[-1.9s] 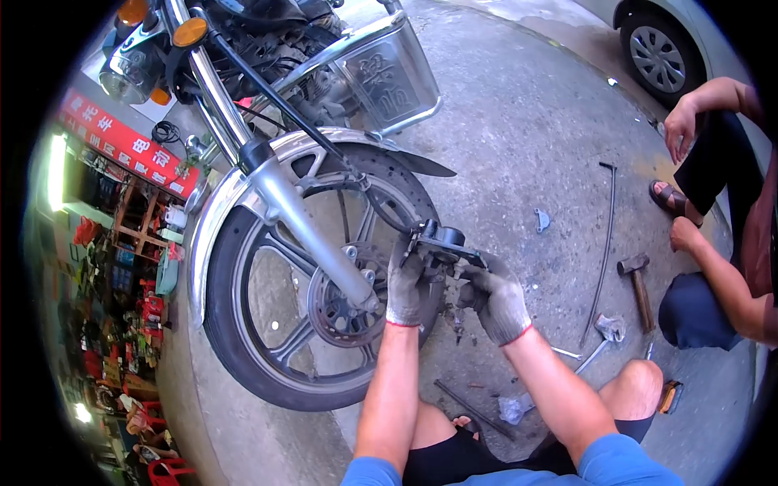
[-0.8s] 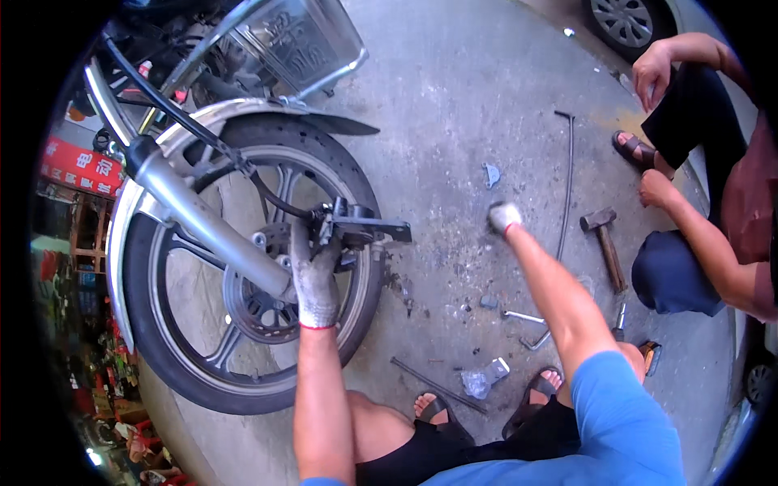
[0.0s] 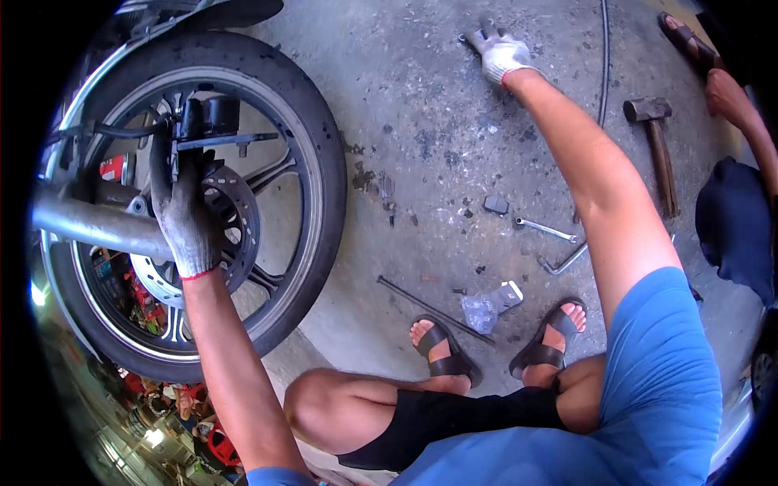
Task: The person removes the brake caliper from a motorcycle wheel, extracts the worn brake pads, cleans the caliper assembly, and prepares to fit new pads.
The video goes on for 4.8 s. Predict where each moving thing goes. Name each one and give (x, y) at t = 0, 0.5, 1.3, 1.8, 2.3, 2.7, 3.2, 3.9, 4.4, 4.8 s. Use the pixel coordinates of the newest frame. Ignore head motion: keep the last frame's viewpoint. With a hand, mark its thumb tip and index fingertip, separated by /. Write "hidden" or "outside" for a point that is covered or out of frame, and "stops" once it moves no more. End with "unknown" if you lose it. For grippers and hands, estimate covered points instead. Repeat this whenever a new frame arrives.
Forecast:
black brake caliper with bracket: (207, 126) (219, 100) (216, 100) (214, 114) (216, 103) stops
dark brake pad with eyelet: (465, 19) (489, 39) (611, 340) hidden hidden hidden hidden hidden hidden hidden
clear plastic parts bag with label: (490, 306) (490, 306) (490, 306) (490, 306) (490, 306) (516, 301) (407, 230) (395, 262) (402, 237) (401, 235)
loose work glove with red cuff: (616, 198) (616, 198) (616, 198) (616, 198) (610, 188) (617, 195) (653, 246) (611, 266) (614, 261) (684, 274)
left hand: (185, 154)/(166, 127) (203, 135)/(182, 110) (198, 141)/(184, 127) (201, 163)/(182, 145) (407, 262)/(401, 229) (501, 321)/(514, 285) (405, 248)/(402, 213) (383, 248)/(385, 232) (410, 259)/(414, 248) (412, 257)/(416, 246)
right hand: (491, 48)/(477, 29) (508, 47)/(509, 37) (598, 344)/(594, 342) (570, 343)/(568, 341) (612, 194)/(611, 179) (619, 196)/(616, 181) (653, 244)/(657, 227) (674, 307)/(683, 296) (614, 274)/(625, 256) (681, 274)/(682, 265)

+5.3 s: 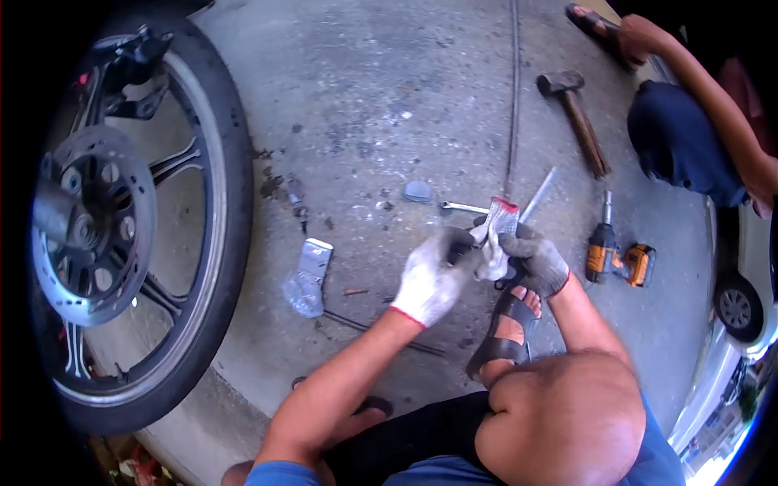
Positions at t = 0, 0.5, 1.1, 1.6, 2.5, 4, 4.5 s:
black brake caliper with bracket: (137, 70) (137, 70) (137, 70) (137, 70) (137, 70) outside outside
dark brake pad with eyelet: hidden hidden (501, 251) (407, 220) (348, 155) (259, 37) outside
loose work glove with red cuff: (495, 237) (469, 241) (462, 222) stops
left hand: (462, 255)/(461, 243) (447, 254)/(445, 249) (403, 246)/(408, 234) (400, 224)/(408, 211) (330, 181)/(341, 167) (135, 61)/(188, 23) outside
right hand: (502, 236)/(482, 228) (465, 245)/(457, 225) (502, 230)/(496, 204) (397, 188)/(389, 160) (349, 125)/(341, 148) (245, 3)/(245, 13) outside

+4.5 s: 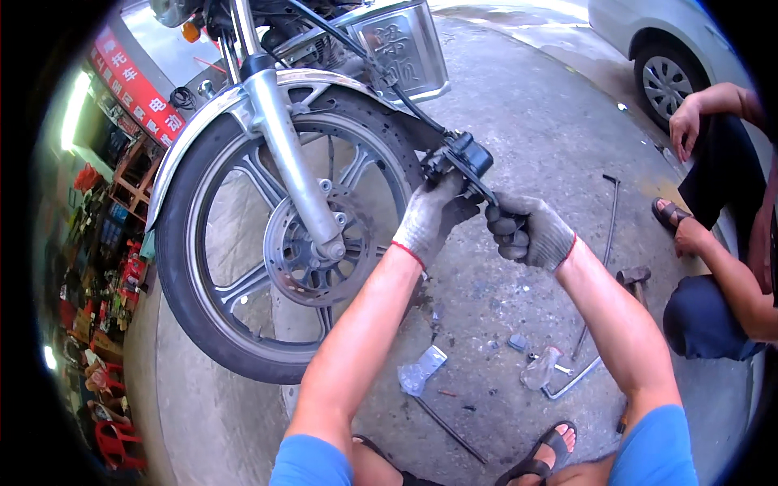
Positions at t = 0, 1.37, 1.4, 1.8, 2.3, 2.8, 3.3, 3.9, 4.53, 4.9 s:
dark brake pad with eyelet: (511, 224) (483, 196) (485, 192) (478, 168) (460, 161) (466, 162) (457, 160) (458, 162) (457, 163) (455, 171)
left hand: (457, 171)/(468, 164) (455, 165)/(457, 160) (456, 165)/(456, 161) (460, 169)/(458, 160) (460, 171)/(457, 157) (443, 154)/(459, 157) (440, 151)/(450, 150) (439, 151)/(450, 151) (440, 155)/(450, 156) (434, 159)/(445, 160)
right hand: (501, 200)/(495, 212) (495, 208)/(495, 197) (496, 204)/(498, 191) (490, 180)/(497, 168) (478, 172)/(490, 162) (478, 177)/(489, 161) (516, 203)/(517, 192) (498, 219)/(492, 205) (499, 203)/(491, 206) (498, 221)/(498, 212)

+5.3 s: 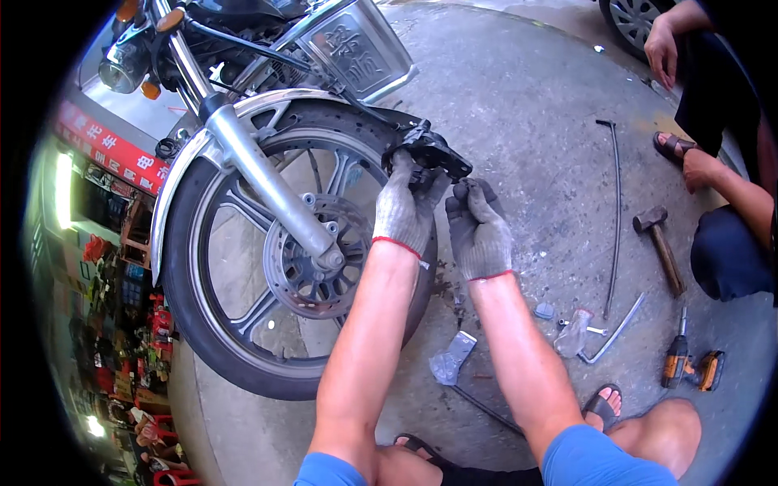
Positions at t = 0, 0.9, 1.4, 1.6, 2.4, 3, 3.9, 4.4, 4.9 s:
black brake caliper with bracket: (428, 152) (428, 150) (429, 148) (429, 149) (429, 152) (441, 148) (445, 138) (449, 128) (447, 118)
dark brake pad with eyelet: hidden hidden hidden hidden hidden (441, 159) (443, 155) (446, 146) (444, 131)
left hand: (401, 150)/(417, 149) (403, 149)/(420, 146) (402, 148)/(420, 149) (403, 148)/(421, 149) (403, 151)/(420, 150) (418, 144)/(427, 143) (412, 138)/(432, 137) (414, 134)/(437, 124) (410, 122)/(430, 113)
right hand: (477, 192)/(477, 181) (472, 190)/(476, 184) (469, 188)/(473, 181) (465, 186)/(470, 179) (461, 185)/(466, 179) (443, 194)/(445, 190) (450, 183)/(452, 178) (456, 175)/(458, 173) (462, 166)/(467, 162)

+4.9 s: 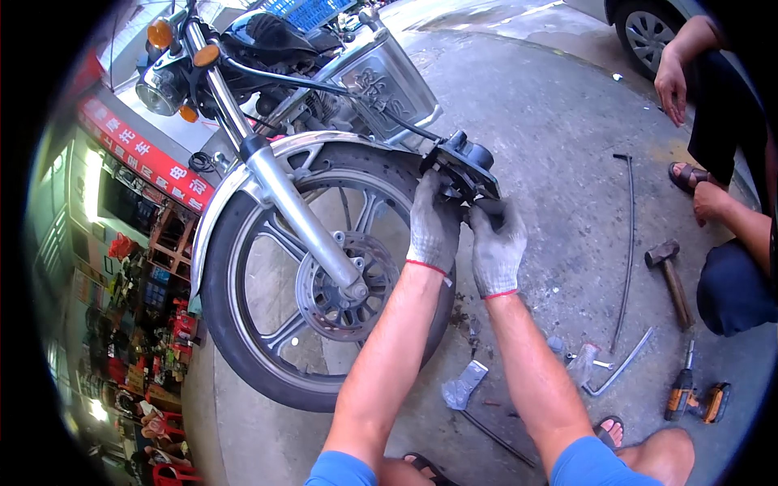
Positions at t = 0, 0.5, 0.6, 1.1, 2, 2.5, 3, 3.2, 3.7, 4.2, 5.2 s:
black brake caliper with bracket: (462, 168) (461, 162) (459, 161) (469, 159) (479, 160) (467, 170) (480, 168) (478, 170) (464, 172) stops
dark brake pad with eyelet: (459, 180) (458, 174) (456, 172) (471, 176) (476, 169) (468, 175) (481, 178) (475, 177) (464, 178) stops
left hand: (429, 171)/(448, 162) (413, 167)/(456, 146) (414, 167)/(452, 142) (448, 158)/(445, 134) (457, 125)/(464, 140) (432, 134)/(450, 151) (467, 139)/(459, 144) (462, 138)/(460, 148) (440, 140)/(435, 163) (430, 132)/(450, 150) (426, 135)/(446, 154)
right hand: (475, 212)/(480, 208) (481, 207)/(486, 205) (483, 205)/(487, 204) (497, 204)/(500, 204) (503, 200)/(504, 198) (499, 201)/(497, 193) (497, 205)/(496, 197) (492, 209)/(492, 200) (486, 208)/(484, 201) (491, 199)/(490, 192) (499, 192)/(497, 185)

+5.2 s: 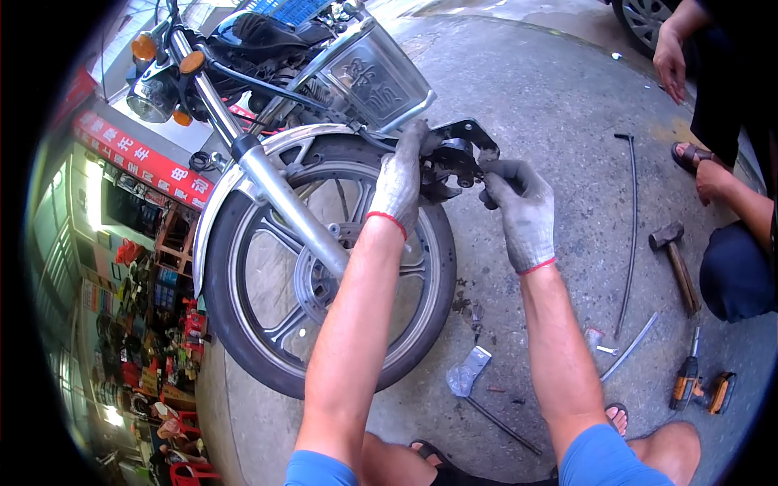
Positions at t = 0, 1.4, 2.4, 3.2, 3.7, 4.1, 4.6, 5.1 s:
black brake caliper with bracket: (453, 156) (447, 155) (446, 152) (436, 147) (431, 145) (422, 148) (430, 149) (433, 166)
dark brake pad with eyelet: (455, 159) (449, 158) (446, 160) (432, 167) (428, 156) (418, 163) (427, 167) (437, 171)
left hand: (414, 123)/(437, 141) (406, 122)/(436, 139) (405, 124)/(437, 136) (390, 119)/(430, 129) (380, 119)/(427, 129) (372, 123)/(421, 131) (378, 124)/(425, 131) (384, 137)/(426, 146)
right hand: (491, 177)/(489, 170) (485, 182)/(477, 167) (483, 178)/(480, 166) (468, 175)/(463, 157) (470, 174)/(459, 156) (463, 175)/(451, 158) (467, 171)/(462, 155) (473, 187)/(469, 176)

